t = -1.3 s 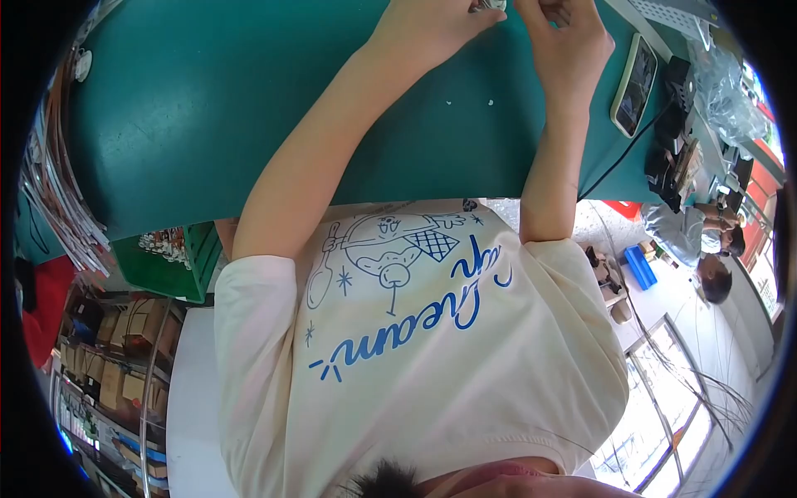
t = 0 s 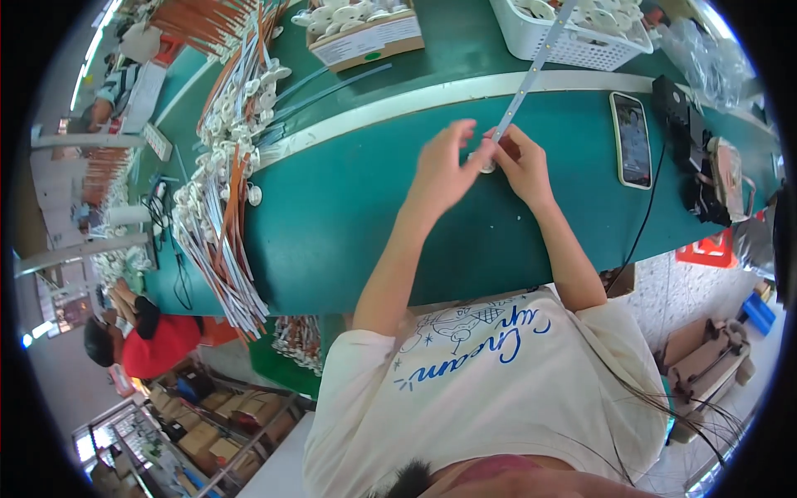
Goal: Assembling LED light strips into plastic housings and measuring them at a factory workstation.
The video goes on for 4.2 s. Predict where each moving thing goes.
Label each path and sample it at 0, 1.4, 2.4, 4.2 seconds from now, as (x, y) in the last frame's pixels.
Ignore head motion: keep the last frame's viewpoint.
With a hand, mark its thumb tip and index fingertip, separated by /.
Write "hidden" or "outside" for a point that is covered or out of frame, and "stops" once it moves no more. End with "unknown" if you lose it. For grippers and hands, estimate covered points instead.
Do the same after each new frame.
LED strip with round white housing: hidden hidden (507, 114) (621, 123)
left hand: (482, 142)/(471, 123) (349, 52)/(330, 33) (432, 87)/(443, 78) (516, 172)/(506, 149)
right hand: (489, 144)/(488, 136) (492, 152)/(489, 136) (476, 181)/(500, 118) (530, 144)/(534, 139)

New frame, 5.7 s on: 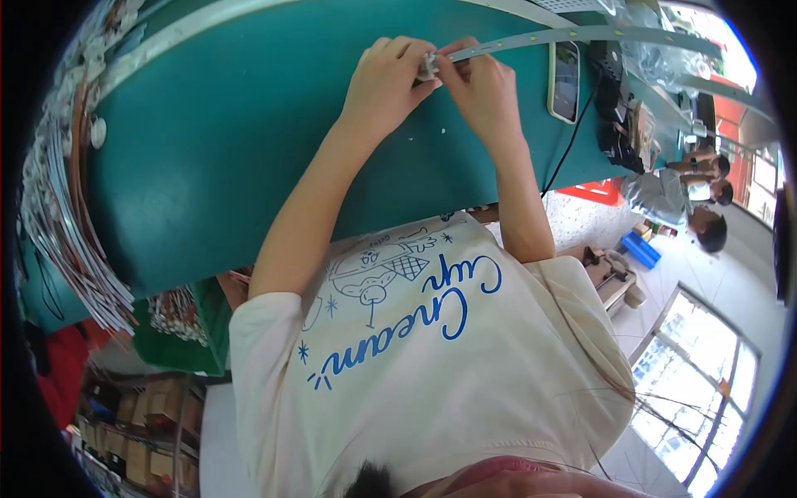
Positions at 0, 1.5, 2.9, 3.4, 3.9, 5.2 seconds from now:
orange-backed LED strip with white housing: hidden hidden (257, 43) (418, 72) (552, 125) (572, 96)
orange-backed LED strip with white housing: hidden hidden (257, 51) (349, 42) (225, 63) (225, 63)
right hand: (435, 57)/(443, 54) (399, 74)/(397, 56) (385, 76)/(388, 46) (398, 68)/(397, 40) (526, 113)/(509, 99) (472, 64)/(474, 56)

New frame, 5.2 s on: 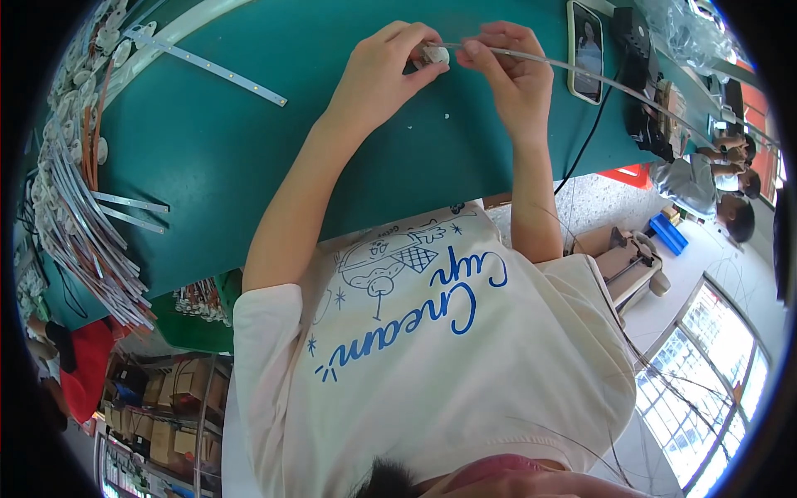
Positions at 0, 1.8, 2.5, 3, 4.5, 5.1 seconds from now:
orange-backed LED strip with white housing: (595, 76) (600, 23) (464, 14) hidden (433, 24) (433, 24)
orange-backed LED strip with white housing: (212, 68) (212, 68) (212, 68) (214, 90) outside (580, 33)
left hand: (442, 67)/(435, 44) (440, 69)/(439, 31) (278, 101)/(266, 80) (231, 91)/(213, 83) (420, 63)/(422, 31) (419, 64)/(407, 26)
right hand: (478, 41)/(481, 31) (445, 40)/(460, 39) outside (365, 18)/outside (450, 26)/(443, 20) (453, 33)/(453, 29)

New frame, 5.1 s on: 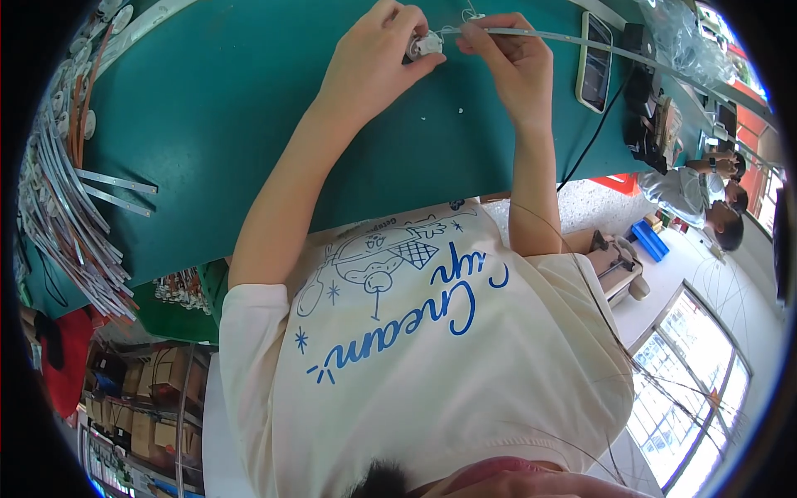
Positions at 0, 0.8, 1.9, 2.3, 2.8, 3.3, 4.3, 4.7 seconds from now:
orange-backed LED strip with white housing: (604, 47) (592, 54) (579, 28) (589, 26) (596, 25) (604, 23) outside outside
left hand: (434, 55)/(427, 16) (449, 67)/(423, 36) (451, 64)/(428, 35) (453, 64)/(430, 34) (448, 64)/(434, 40) (443, 65)/(438, 29) (136, 130)/(112, 125) (118, 189)/(96, 184)
right hand: (472, 28)/(472, 24) (475, 40)/(476, 40) (457, 32)/(465, 30) (463, 39)/(469, 37) (462, 41)/(467, 36) (456, 39)/(461, 34) outside (496, 13)/outside

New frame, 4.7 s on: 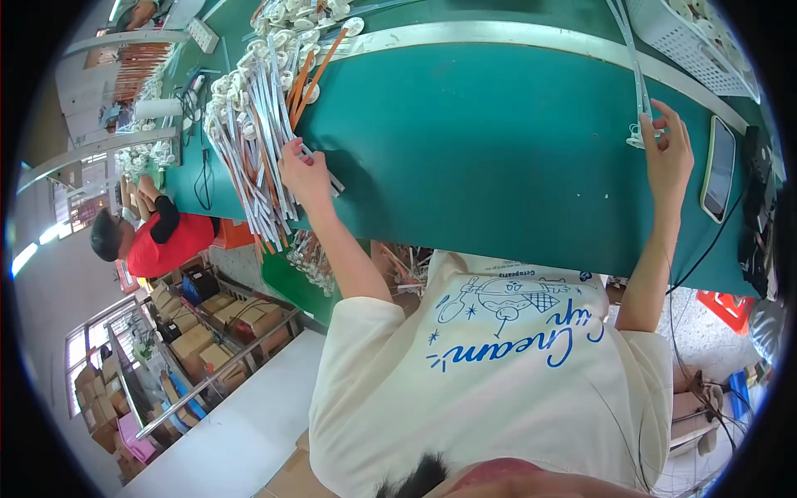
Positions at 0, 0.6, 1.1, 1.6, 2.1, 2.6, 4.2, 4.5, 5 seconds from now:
orange-backed LED strip with white housing: hidden (286, 93) (597, 49) (608, 137) (689, 141) (666, 143) (630, 117) (639, 109) (608, 76)
left hand: (315, 153)/(297, 138) (292, 60)/(284, 59) (532, 25)/(534, 17) (554, 170)/(548, 155) (572, 141)/(570, 112) (592, 141)/(583, 118) (593, 148)/(586, 117) (592, 144)/(586, 105) (348, 122)/(321, 112)
right hand: (644, 116)/(652, 101) (644, 131)/(652, 113) (574, 139)/(592, 81) (629, 131)/(626, 103) (593, 108)/(583, 106) (621, 125)/(619, 117) (600, 131)/(604, 129) (602, 128)/(606, 123) (642, 138)/(647, 119)

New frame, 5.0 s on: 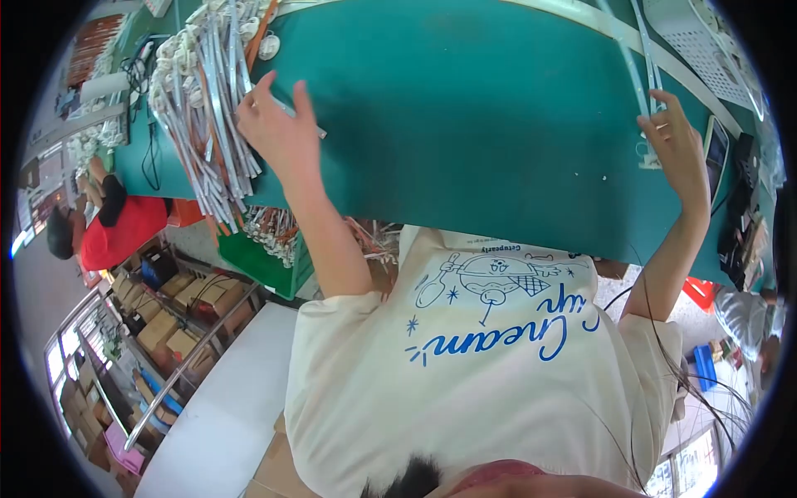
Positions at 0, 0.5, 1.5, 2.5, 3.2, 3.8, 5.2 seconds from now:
orange-backed LED strip with white housing: (629, 60) (647, 87) stops
orange-backed LED strip with white housing: hidden (256, 48) (680, 194) (665, 217) (669, 199) (675, 189) (699, 166)
orange-backed LED strip with white housing: hidden (244, 51) (489, 1) (525, 78) (507, 55) stops
left hand: (311, 78)/(279, 67) (252, 78)/(247, 81) (469, 4)/outside (548, 90)/(579, 72) (576, 138)/(591, 119) (580, 138)/(596, 107) (593, 140)/(587, 115)
right hand: (642, 124)/(648, 105) (642, 118)/(646, 94) (681, 167)/(647, 117) (605, 174)/(603, 158) (625, 155)/(621, 142) (630, 155)/(633, 145) (642, 138)/(640, 134)

